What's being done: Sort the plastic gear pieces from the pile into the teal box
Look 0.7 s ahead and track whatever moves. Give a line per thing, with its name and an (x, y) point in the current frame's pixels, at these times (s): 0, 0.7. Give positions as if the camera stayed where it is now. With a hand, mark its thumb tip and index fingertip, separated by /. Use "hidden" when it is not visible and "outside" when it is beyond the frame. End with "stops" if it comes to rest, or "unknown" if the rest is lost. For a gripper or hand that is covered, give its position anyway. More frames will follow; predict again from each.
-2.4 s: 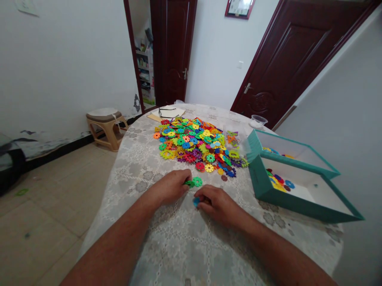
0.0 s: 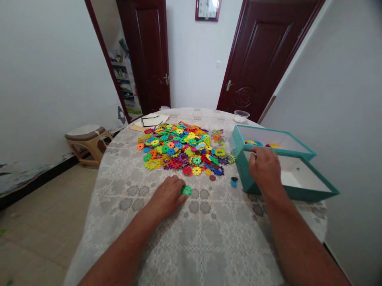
right hand: (253, 153)/(249, 151) (234, 186)/(228, 185)

